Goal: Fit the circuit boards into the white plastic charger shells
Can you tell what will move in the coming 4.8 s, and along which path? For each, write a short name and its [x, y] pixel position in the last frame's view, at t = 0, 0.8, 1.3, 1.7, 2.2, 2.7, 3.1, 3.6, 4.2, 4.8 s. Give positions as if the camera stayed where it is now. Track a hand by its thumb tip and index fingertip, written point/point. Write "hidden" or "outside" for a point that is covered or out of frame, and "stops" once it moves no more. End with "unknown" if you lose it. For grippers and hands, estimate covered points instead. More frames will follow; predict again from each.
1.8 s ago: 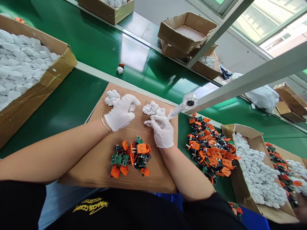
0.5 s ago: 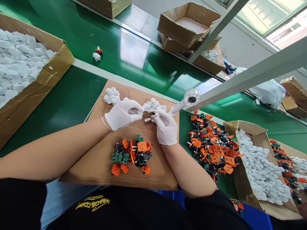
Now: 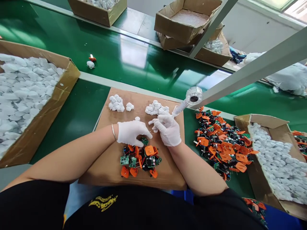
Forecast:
circuit board with orange plug plate: [144, 142] [141, 137] [142, 130] [144, 125] [148, 120] [150, 121] [151, 123] [151, 126] [148, 129] [146, 129]
small white plastic shell: [154, 128] hidden hidden hidden [152, 118] hidden hidden hidden hidden [151, 126]
left hand: [142, 145]/[150, 139] [141, 133]/[147, 128] [136, 117]/[134, 117] [144, 127]/[146, 119] [148, 123]/[148, 113] [150, 125]/[150, 114] [149, 127]/[152, 119] [149, 127]/[151, 123] [152, 130]/[154, 128] [150, 131]/[153, 125]
right hand: [156, 121]/[159, 117] [151, 124]/[151, 121] [149, 124]/[152, 121] [153, 122]/[153, 113] [154, 117]/[149, 113] [154, 120]/[151, 114] [154, 124]/[155, 120] [152, 126]/[154, 122] [149, 131]/[149, 121] [149, 126]/[147, 122]

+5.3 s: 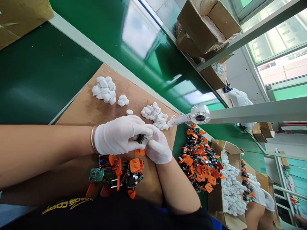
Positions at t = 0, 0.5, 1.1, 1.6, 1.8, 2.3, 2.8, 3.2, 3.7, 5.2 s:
circuit board with orange plug plate: [141, 142] [140, 142] [142, 145] [140, 140] [138, 142] [139, 144] [153, 152] [163, 160] [168, 159] [159, 162]
small white plastic shell: [145, 141] hidden hidden hidden hidden hidden [155, 143] [161, 151] [158, 148] [154, 153]
left hand: [144, 143]/[144, 143] [143, 142]/[150, 141] [146, 143]/[153, 137] [144, 144]/[140, 144] [144, 144]/[143, 146] [145, 146]/[143, 148] [147, 146]/[154, 138] [148, 160]/[164, 143] [145, 152]/[169, 145] [144, 158]/[149, 148]
right hand: [146, 142]/[141, 131] [143, 141]/[142, 132] [143, 145]/[140, 129] [140, 150]/[140, 140] [135, 152]/[139, 147] [136, 153]/[137, 145] [158, 144]/[147, 136] [151, 152]/[153, 143] [157, 151]/[158, 142] [152, 163]/[145, 156]

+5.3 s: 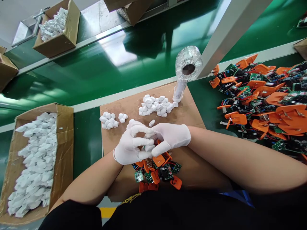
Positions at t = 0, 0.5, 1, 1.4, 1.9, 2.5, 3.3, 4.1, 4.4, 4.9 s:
circuit board with orange plug plate: [156, 155] [156, 154] [149, 145] [149, 147] hidden [79, 132] [61, 105] stops
circuit board with orange plug plate: [165, 169] [165, 169] [165, 169] [165, 169] [165, 169] [165, 169] [165, 169] [163, 171] [156, 158] [135, 128]
small white plastic shell: [149, 148] [148, 148] [143, 139] [142, 141] [133, 151] [102, 132] [57, 105] stops
small white plastic shell: [132, 121] [132, 121] [132, 121] [132, 121] [132, 121] [132, 121] [132, 122] [147, 130] [150, 128] [150, 125]
left hand: [157, 151]/[152, 145] [155, 148]/[151, 145] [147, 145]/[146, 132] [151, 144]/[148, 135] [148, 146]/[142, 139] unknown
right hand: [153, 157]/[152, 152] [150, 158]/[151, 154] [147, 140]/[144, 136] [146, 145]/[144, 138] [146, 135]/[147, 137] [155, 128]/[144, 124] [148, 130]/[143, 127] [146, 134]/[144, 128] [146, 130]/[148, 124] [146, 132]/[144, 123]

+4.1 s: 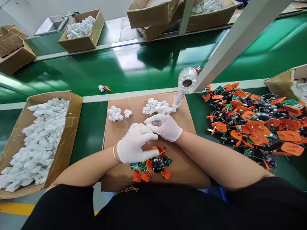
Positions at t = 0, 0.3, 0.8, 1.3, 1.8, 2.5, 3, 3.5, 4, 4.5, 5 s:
circuit board with orange plug plate: [157, 161] [152, 150] [138, 122] [136, 126] [140, 133] [146, 130] [141, 128] [140, 125] stops
circuit board with orange plug plate: hidden hidden [145, 124] [144, 132] [152, 134] [150, 137] stops
small white plastic shell: [149, 125] [151, 123] [152, 121] hidden hidden hidden [152, 119] [149, 120] [152, 117] [150, 121] [147, 121]
left hand: [158, 150]/[157, 137] [156, 153]/[156, 143] [138, 121]/[136, 114] [133, 125]/[134, 117] [137, 136]/[139, 129] [147, 133]/[141, 132] [143, 131]/[144, 117] [142, 128]/[142, 118] [143, 128]/[142, 118] [144, 128]/[145, 119] [144, 128]/[143, 116]
right hand: [147, 128]/[146, 123] [148, 124]/[150, 120] [148, 126]/[147, 119] [147, 126]/[152, 129] [145, 135]/[144, 132] [148, 127]/[145, 120] [149, 122]/[146, 114] [152, 119]/[147, 110] [151, 122]/[147, 112] [150, 126]/[152, 118] [149, 123]/[148, 118]

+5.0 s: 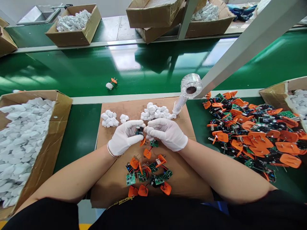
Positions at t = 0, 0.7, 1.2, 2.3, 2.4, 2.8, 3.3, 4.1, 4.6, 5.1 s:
circuit board with orange plug plate: [141, 134] [145, 140] [146, 146] [149, 137] [148, 139] [147, 145] [148, 144] [145, 151] stops
left hand: [143, 137]/[143, 124] [147, 142]/[146, 131] [147, 147]/[151, 137] [149, 147]/[144, 133] [152, 151]/[149, 135] [152, 149]/[150, 140] [153, 146]/[150, 138] [150, 143]/[149, 138] [153, 150]/[148, 139] [154, 149]/[149, 139]
right hand: [149, 133]/[148, 126] [148, 138]/[147, 131] [148, 148]/[150, 136] [147, 139]/[149, 128] [146, 144]/[148, 131] [145, 149]/[146, 137] [145, 148]/[144, 136] [146, 148]/[143, 139] stops

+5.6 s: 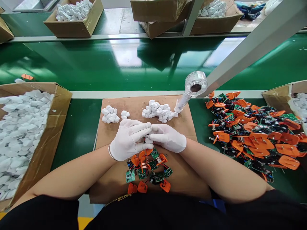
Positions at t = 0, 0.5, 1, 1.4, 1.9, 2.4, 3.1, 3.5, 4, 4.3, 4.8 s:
circuit board with orange plug plate: [148, 148] [148, 147] [148, 148] [149, 149] [146, 143] [150, 150] [152, 145] [154, 154] [153, 152] [152, 151] [153, 148]
small white plastic shell: [148, 139] [149, 139] hidden hidden hidden [147, 149] [147, 145] [149, 149] [146, 146] [145, 145] [145, 143]
left hand: [153, 147]/[155, 129] [155, 151]/[152, 136] [155, 153]/[151, 137] [156, 155]/[153, 138] [153, 148]/[150, 135] [153, 150]/[151, 146] [153, 147]/[148, 140] [150, 162]/[156, 137] [152, 158]/[157, 134] [153, 154]/[158, 136] [152, 149]/[157, 134]
right hand: [148, 138]/[145, 137] [147, 146]/[146, 142] [147, 146]/[148, 146] [149, 149]/[147, 145] [148, 146]/[147, 140] [145, 158]/[138, 146] [146, 150]/[146, 143] [156, 152]/[150, 137] [152, 150]/[155, 139] [149, 148]/[156, 140] [151, 138]/[151, 137]

